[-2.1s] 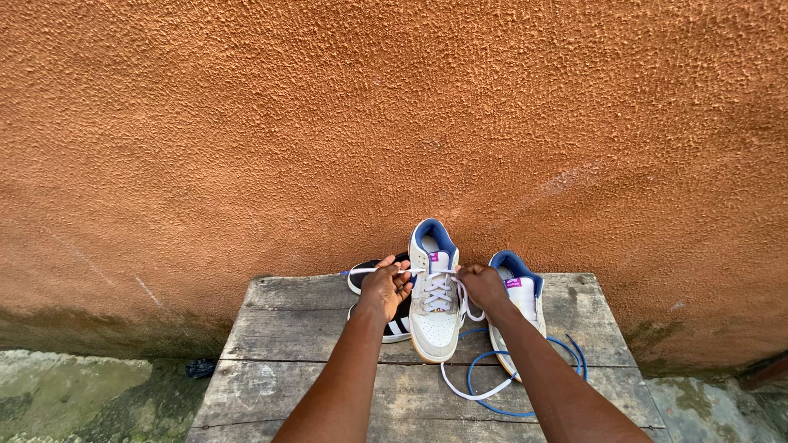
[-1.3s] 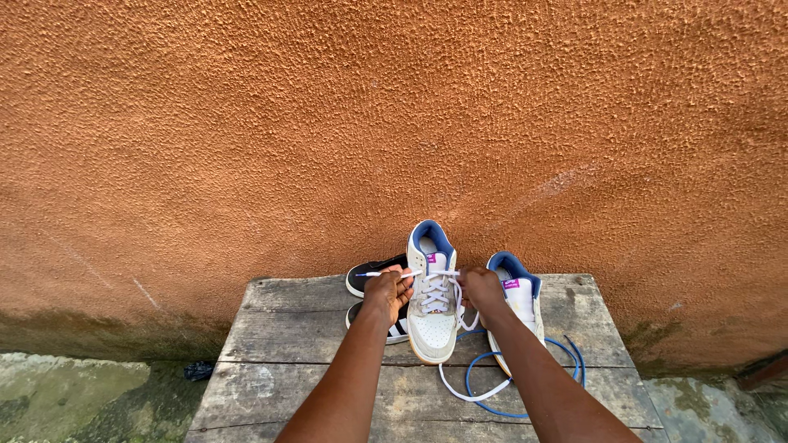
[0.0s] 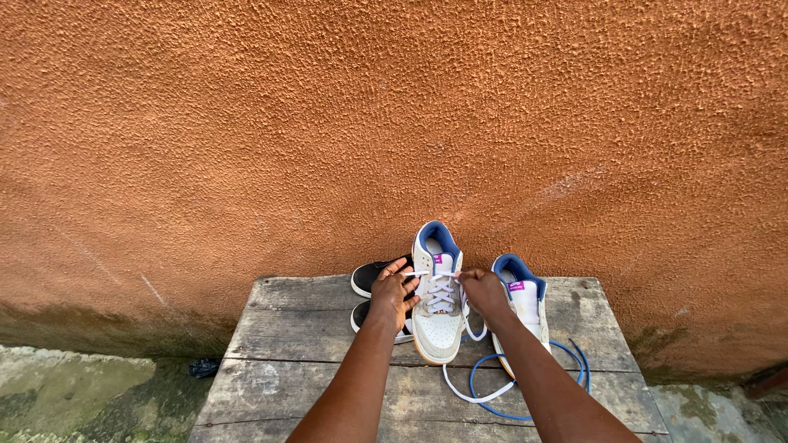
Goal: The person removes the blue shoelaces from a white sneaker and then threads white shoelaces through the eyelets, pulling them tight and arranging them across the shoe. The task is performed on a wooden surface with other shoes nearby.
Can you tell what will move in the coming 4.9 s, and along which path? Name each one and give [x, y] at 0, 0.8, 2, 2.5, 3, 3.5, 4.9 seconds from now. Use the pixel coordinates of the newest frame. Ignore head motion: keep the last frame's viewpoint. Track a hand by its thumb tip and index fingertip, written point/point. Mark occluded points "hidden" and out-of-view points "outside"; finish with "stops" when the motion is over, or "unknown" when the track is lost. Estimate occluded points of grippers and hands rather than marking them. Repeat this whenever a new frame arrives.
left hand: [401, 273]/[405, 261] [407, 277]/[409, 271] [415, 282]/[417, 275] [417, 283]/[417, 277] [421, 284]/[420, 278] [422, 282]/[422, 278] [435, 278]/[425, 270]
right hand: [460, 277]/[458, 284] [463, 274]/[465, 284] [470, 277]/[467, 279] [489, 277]/[485, 277] [467, 282]/[463, 275] [461, 287]/[459, 280] [444, 286]/[465, 275]

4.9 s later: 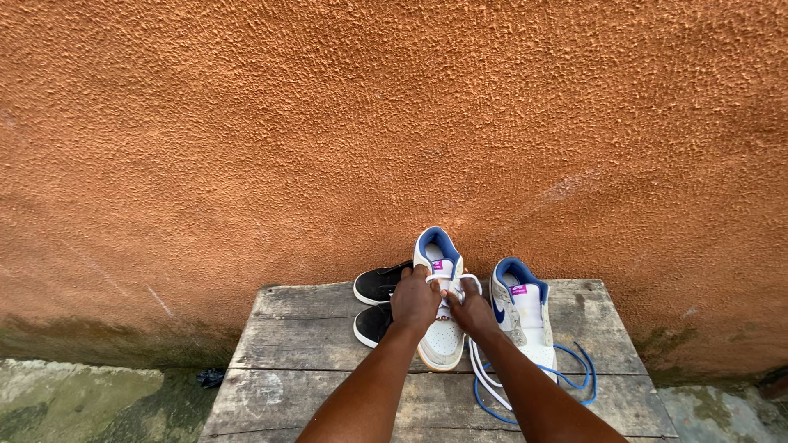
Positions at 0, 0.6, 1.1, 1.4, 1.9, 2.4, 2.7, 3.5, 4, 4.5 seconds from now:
left hand: [435, 285]/[425, 277] [419, 277]/[410, 265] [394, 278]/[396, 281] [415, 279]/[406, 263] [392, 283]/[391, 283] [418, 285]/[417, 280] [397, 286]/[397, 284] [403, 285]/[402, 283] [414, 283]/[412, 284] [426, 288]/[423, 286]

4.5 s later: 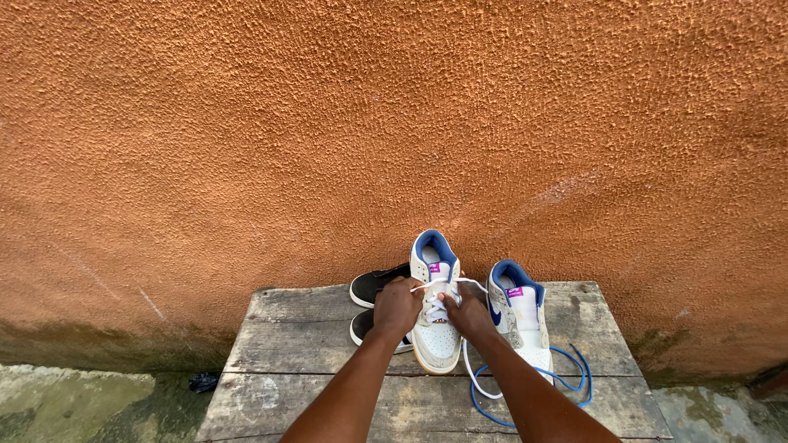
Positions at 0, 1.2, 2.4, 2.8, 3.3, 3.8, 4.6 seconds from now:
left hand: [424, 290]/[421, 288] [413, 284]/[408, 280] [381, 281]/[379, 281] [376, 261]/[375, 260] [411, 286]/[403, 289] [429, 291]/[422, 286] [417, 289]/[419, 284]
right hand: [440, 295]/[461, 283] [443, 296]/[463, 284] [443, 295]/[463, 279] [445, 296]/[465, 276] [445, 296]/[466, 276] [444, 298]/[466, 278] [436, 296]/[437, 292]

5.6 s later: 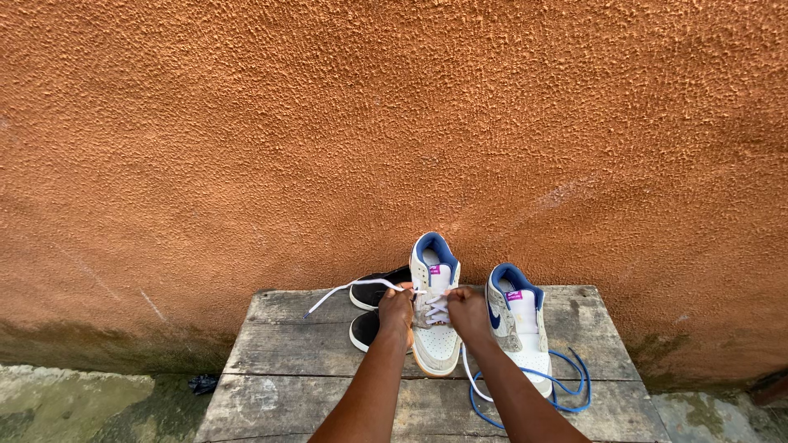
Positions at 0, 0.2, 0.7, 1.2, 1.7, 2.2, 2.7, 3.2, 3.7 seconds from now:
right hand: [450, 294]/[448, 297] [462, 291]/[457, 294] [449, 295]/[448, 301] [451, 290]/[450, 297] [456, 293]/[451, 294] [469, 289]/[464, 289] [451, 284]/[449, 291] [468, 286]/[462, 290] [456, 290]/[454, 300]

